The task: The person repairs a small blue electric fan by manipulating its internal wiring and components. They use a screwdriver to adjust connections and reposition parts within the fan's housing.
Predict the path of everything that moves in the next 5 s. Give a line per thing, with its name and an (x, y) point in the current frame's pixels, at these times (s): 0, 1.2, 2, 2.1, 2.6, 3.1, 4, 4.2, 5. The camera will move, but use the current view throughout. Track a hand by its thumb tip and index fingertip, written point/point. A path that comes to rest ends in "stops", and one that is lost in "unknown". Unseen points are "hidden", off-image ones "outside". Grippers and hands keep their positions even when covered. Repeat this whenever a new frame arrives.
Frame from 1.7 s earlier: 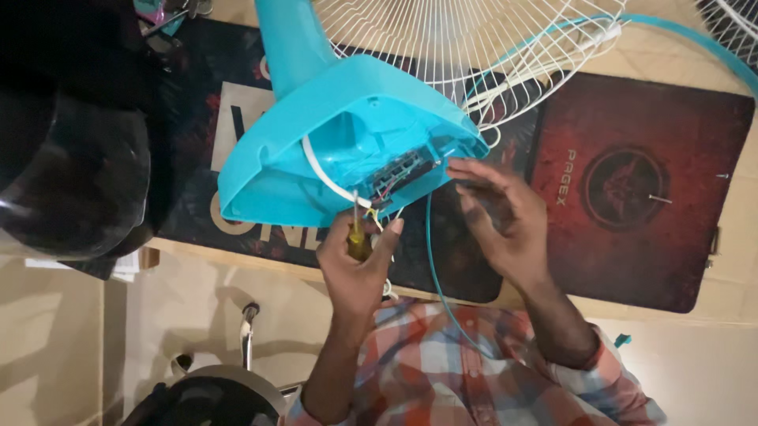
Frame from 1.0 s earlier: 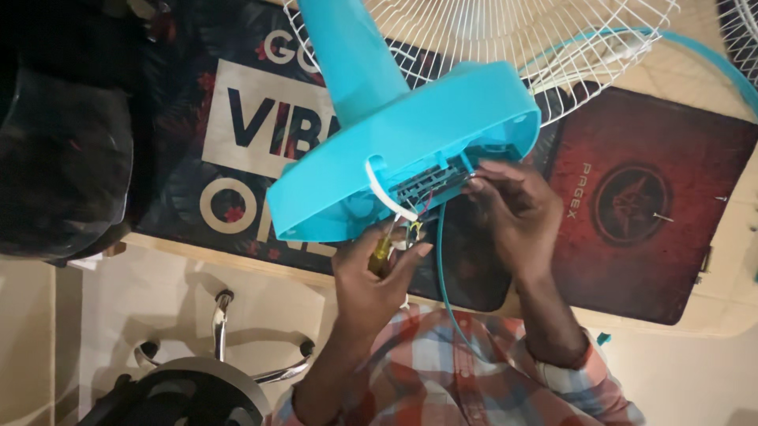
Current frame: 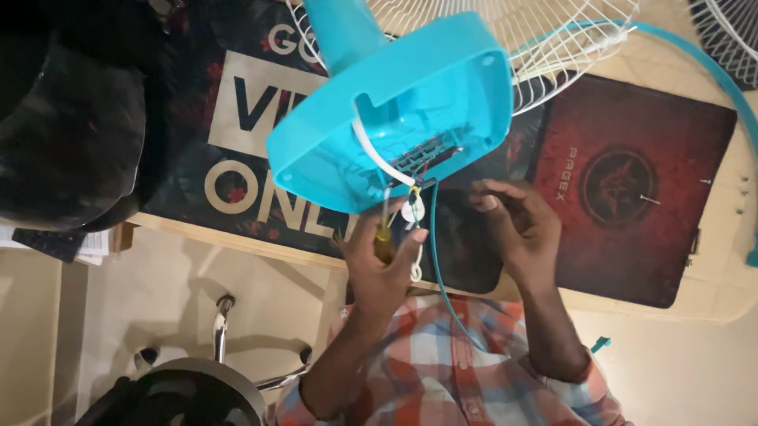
blue plastic fan base: (391, 118) (391, 118) (391, 118) (391, 118) (391, 118) (391, 118) (391, 118) (391, 118) (407, 118)
yellow-handled screwdriver: (384, 231) (423, 321) (418, 250) (431, 227) (505, 223) (426, 228) stops
white power cord with plug: (412, 209) (412, 209) (412, 209) (412, 209) (459, 187) stops
left hand: (422, 232)/(403, 207) (434, 275)/(418, 212) (367, 236)/(384, 215) (383, 233)/(395, 209) (456, 225)/(450, 184) (393, 217)/(406, 197) (410, 213)/(411, 200) (411, 214)/(413, 200) (371, 201)/(358, 190)
right hand: (488, 200)/(487, 185) (437, 344)/(426, 325) (440, 276)/(427, 267) (445, 265)/(438, 254) (509, 254)/(500, 232) (441, 260)/(436, 246) (442, 249)/(427, 246) (444, 249)/(425, 246) (443, 242)/(422, 251)

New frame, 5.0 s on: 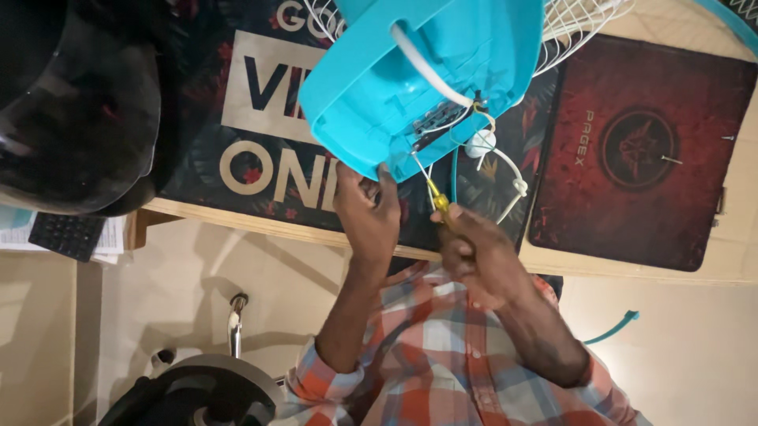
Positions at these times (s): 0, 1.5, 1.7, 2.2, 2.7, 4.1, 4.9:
blue plastic fan base: (420, 78) (422, 82) (426, 80) (407, 89) (412, 84) (417, 83) (423, 85)
yellow-handled screwdriver: (437, 196) (447, 201) (446, 207) (449, 198) (451, 195) (452, 200) (458, 206)
left hand: (386, 167)/(373, 157) (441, 178)/(434, 183) (439, 177)/(433, 185) (439, 167)/(428, 170) (436, 168)/(437, 175) (447, 174)/(442, 186) (458, 186)/(449, 190)
right hand: (458, 209)/(437, 219) (460, 226)/(458, 200) (478, 231)/(449, 229) (478, 229)/(452, 228) (460, 238)/(470, 204) (468, 242)/(464, 218) (465, 241)/(476, 224)

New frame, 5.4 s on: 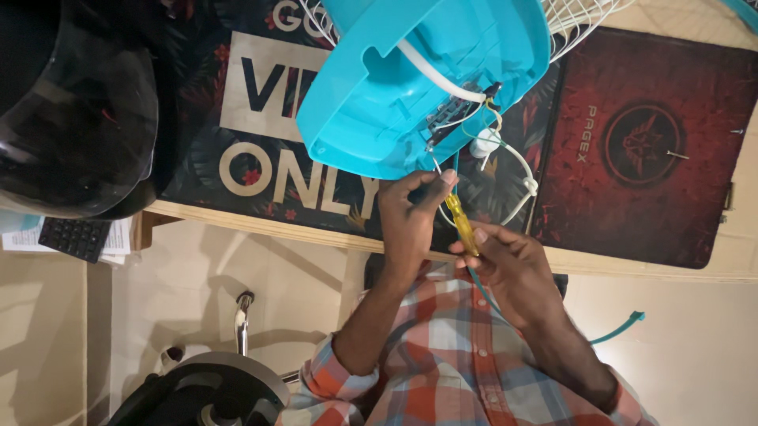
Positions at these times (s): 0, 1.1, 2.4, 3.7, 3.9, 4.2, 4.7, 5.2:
yellow-handled screwdriver: (454, 205) (457, 199) (449, 203) (415, 224) (415, 225) (415, 224) (417, 226) (394, 232)
left hand: (449, 176)/(451, 182) (447, 176)/(452, 182) (445, 177)/(448, 187) (417, 192)/(424, 206) (417, 192)/(423, 204) (419, 191)/(425, 205) (421, 190)/(428, 203) (380, 209)/(389, 212)
right hand: (485, 235)/(463, 225) (467, 241)/(471, 217) (477, 243)/(462, 230) (444, 183)/(450, 166) (431, 163)/(432, 163) (429, 159)/(428, 160) (437, 163)/(441, 158) (448, 180)/(444, 166)

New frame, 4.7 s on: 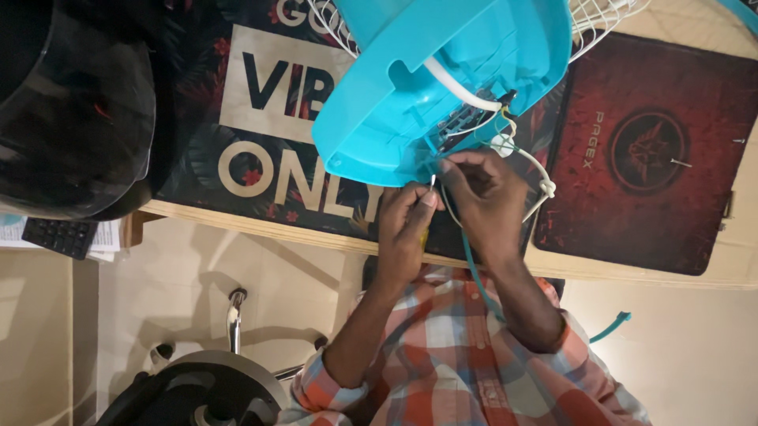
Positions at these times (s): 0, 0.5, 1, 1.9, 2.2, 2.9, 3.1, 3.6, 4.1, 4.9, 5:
yellow-handled screwdriver: (424, 231) (402, 238) (394, 239) (432, 272) (434, 274) (504, 243) (524, 235) (572, 213) (547, 231) (530, 238) (533, 237)
small metal screw: (442, 159) hidden hidden (469, 248) (467, 239) hidden hidden hidden hidden hidden hidden
left hand: (430, 195)/(436, 207) (387, 214)/(397, 216) (379, 208)/(390, 218) (460, 259)/(464, 235) (461, 256)/(462, 238) (493, 247)/(487, 230) (509, 241)/(500, 222) (361, 239)/(355, 211) (257, 133)/(253, 119) (231, 121)/(230, 112) (234, 122)/(229, 108)
right hand: (445, 166)/(450, 161) (457, 184)/(454, 170) (458, 188)/(460, 180) (482, 254)/(481, 232) (479, 259)/(477, 226) (489, 259)/(491, 232) (488, 255)/(491, 232) (610, 204)/(608, 200) (573, 224)/(577, 214) (553, 222)/(550, 214) (557, 220)/(554, 213)

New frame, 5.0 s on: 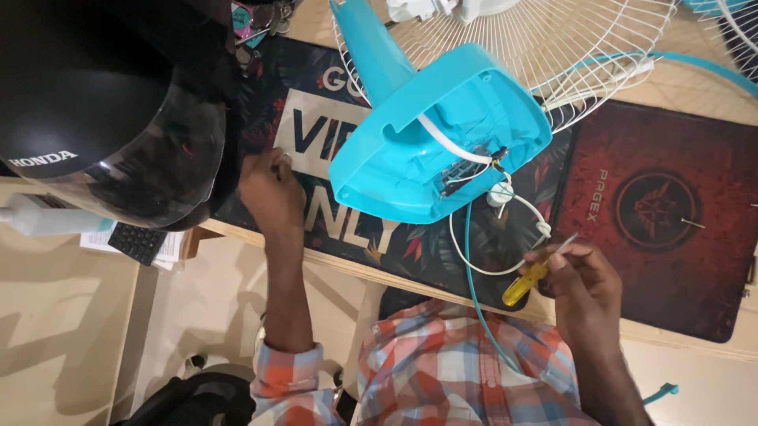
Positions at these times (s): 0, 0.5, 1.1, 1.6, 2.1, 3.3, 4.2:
yellow-handled screwdriver: (535, 273) (521, 245) (549, 205) (532, 206) stops
left hand: (283, 162)/(281, 151) (479, 263)/(482, 240) (489, 207)/(476, 181) (492, 199)/(483, 165) (506, 184)/(496, 150) (501, 181)/(502, 154) (497, 210)/(534, 175)
right hand: (558, 259)/(555, 251) (532, 256)/(516, 251) (551, 217)/(558, 204) (530, 214)/(540, 201) (529, 212)/(537, 203) (529, 211)/(536, 202) (529, 218)/(544, 199)

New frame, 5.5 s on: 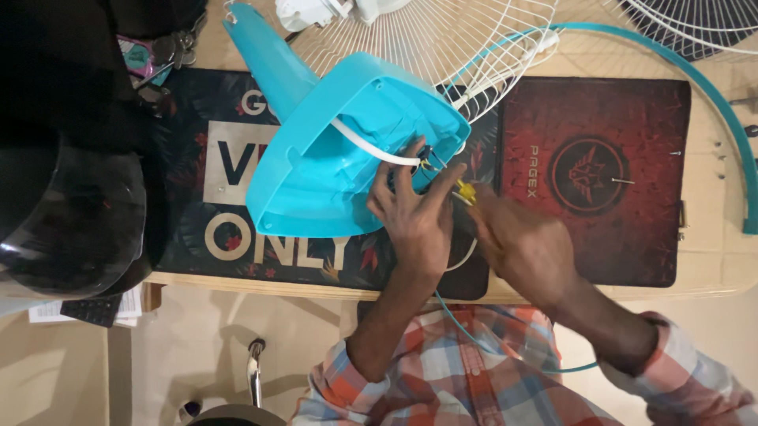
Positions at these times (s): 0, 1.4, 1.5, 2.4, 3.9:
left hand: (447, 197)/(463, 164) (358, 220)/(338, 205) (356, 216)/(346, 207) (355, 213)/(350, 205) (354, 209)/(350, 200)
right hand: (472, 216)/(468, 186) (482, 213)/(484, 184) (482, 213)/(485, 184) (476, 193)/(460, 193) (475, 188)/(452, 178)

